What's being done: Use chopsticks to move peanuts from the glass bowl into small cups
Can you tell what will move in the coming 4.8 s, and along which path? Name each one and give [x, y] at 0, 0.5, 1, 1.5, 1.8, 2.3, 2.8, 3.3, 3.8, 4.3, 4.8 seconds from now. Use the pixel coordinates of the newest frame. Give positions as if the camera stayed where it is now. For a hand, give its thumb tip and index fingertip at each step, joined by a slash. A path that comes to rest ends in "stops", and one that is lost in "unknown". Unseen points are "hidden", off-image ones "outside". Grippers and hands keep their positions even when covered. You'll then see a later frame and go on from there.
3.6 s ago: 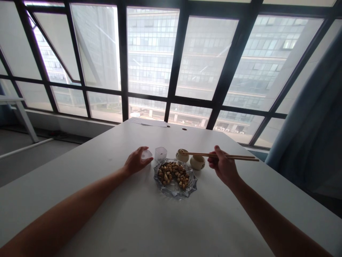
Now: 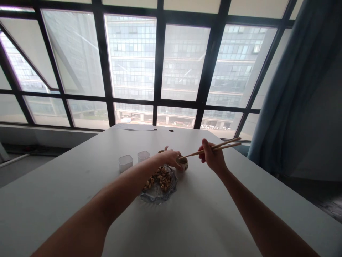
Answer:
wooden chopsticks: [210, 149] [181, 166] [193, 209] [190, 203] [191, 200] [194, 197] [182, 184] [174, 183] [176, 189] [184, 174] [184, 174]
left hand: [183, 170]/[181, 157] [142, 151]/[140, 148] [121, 167]/[113, 155] [120, 176]/[116, 161] [120, 171]/[115, 157] [122, 173]/[115, 158] [130, 170]/[122, 154] [129, 167]/[124, 156] stops
right hand: [202, 139]/[199, 153] [170, 160]/[174, 171] [184, 193]/[178, 201] [187, 198]/[179, 203] [179, 196]/[177, 204] [185, 183]/[184, 198] [171, 175]/[175, 188] [164, 176]/[169, 191] [162, 184]/[168, 198] [181, 165]/[182, 175] [182, 164]/[183, 173]

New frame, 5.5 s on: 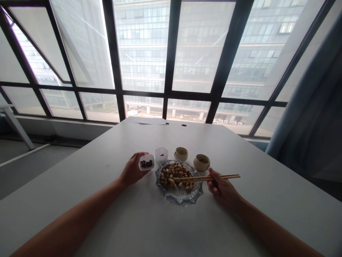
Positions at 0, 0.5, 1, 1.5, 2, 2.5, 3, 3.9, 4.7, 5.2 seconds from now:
wooden chopsticks: [207, 178] [191, 158] [201, 165] [206, 172] [208, 174] [208, 170] [210, 183] [220, 176] [215, 181] [213, 181]
right hand: [208, 168]/[209, 177] [184, 150]/[185, 160] [194, 154]/[191, 168] [196, 165]/[196, 176] [196, 168]/[198, 180] [198, 161]/[197, 171] [193, 175]/[199, 185] [202, 167]/[205, 181] [196, 176]/[206, 187] [195, 177]/[203, 187]

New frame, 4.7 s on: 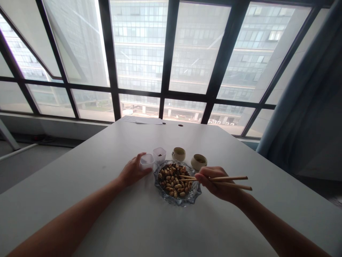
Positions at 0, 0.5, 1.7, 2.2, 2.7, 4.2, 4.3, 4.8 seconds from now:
wooden chopsticks: [215, 181] [213, 181] [217, 162] [230, 176] [226, 183] [204, 156] [192, 152] [206, 171]
left hand: [150, 169]/[147, 154] [150, 168]/[147, 154] [150, 169]/[146, 154] [150, 169]/[146, 154] [146, 166]/[142, 152] [160, 160]/[163, 144] [160, 160]/[163, 143] [161, 157]/[159, 144]
right hand: [197, 176]/[206, 187] [195, 177]/[203, 187] [212, 149]/[209, 161] [212, 162]/[208, 170] [203, 173]/[207, 181] [196, 147]/[190, 156] [185, 144]/[182, 154] [193, 160]/[197, 177]

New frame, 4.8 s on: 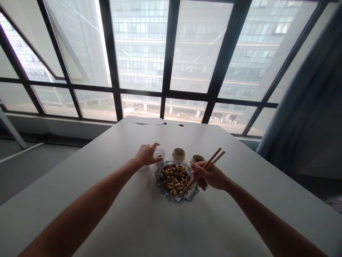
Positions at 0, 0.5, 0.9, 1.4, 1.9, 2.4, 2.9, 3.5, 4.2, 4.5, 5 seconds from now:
wooden chopsticks: [202, 173] [205, 174] [206, 168] [205, 168] [210, 165] [203, 171] [202, 168] [212, 164] [203, 168] [207, 163] [215, 185]
left hand: [162, 159]/[159, 146] [144, 157]/[142, 154] [145, 160]/[141, 153] [146, 162]/[142, 154] stops
right hand: [190, 163]/[195, 178] [195, 166]/[201, 177] [198, 159]/[199, 171] [195, 161]/[195, 172] [200, 157]/[199, 167] [192, 165]/[194, 174] [193, 160]/[193, 168] [203, 156]/[199, 165] [196, 158]/[193, 167] [204, 153]/[200, 162] [199, 170]/[200, 174]

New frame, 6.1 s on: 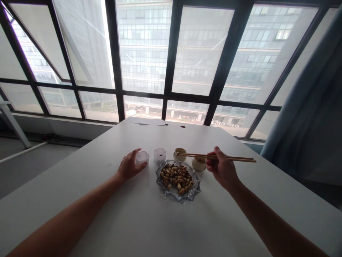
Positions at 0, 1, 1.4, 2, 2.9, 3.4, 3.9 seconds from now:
wooden chopsticks: [216, 157] [220, 156] [193, 151] [203, 162] [204, 164] [199, 168] [197, 173]
left hand: [145, 162]/[141, 150] [161, 157]/[166, 144] [164, 158]/[167, 143] [160, 154]/[156, 147] [148, 162]/[142, 152] stops
right hand: [214, 145]/[209, 155] [218, 144]/[211, 154] [187, 143]/[184, 152] [195, 155]/[196, 168] [195, 155]/[197, 166] [187, 164]/[191, 174] [183, 170]/[191, 182]

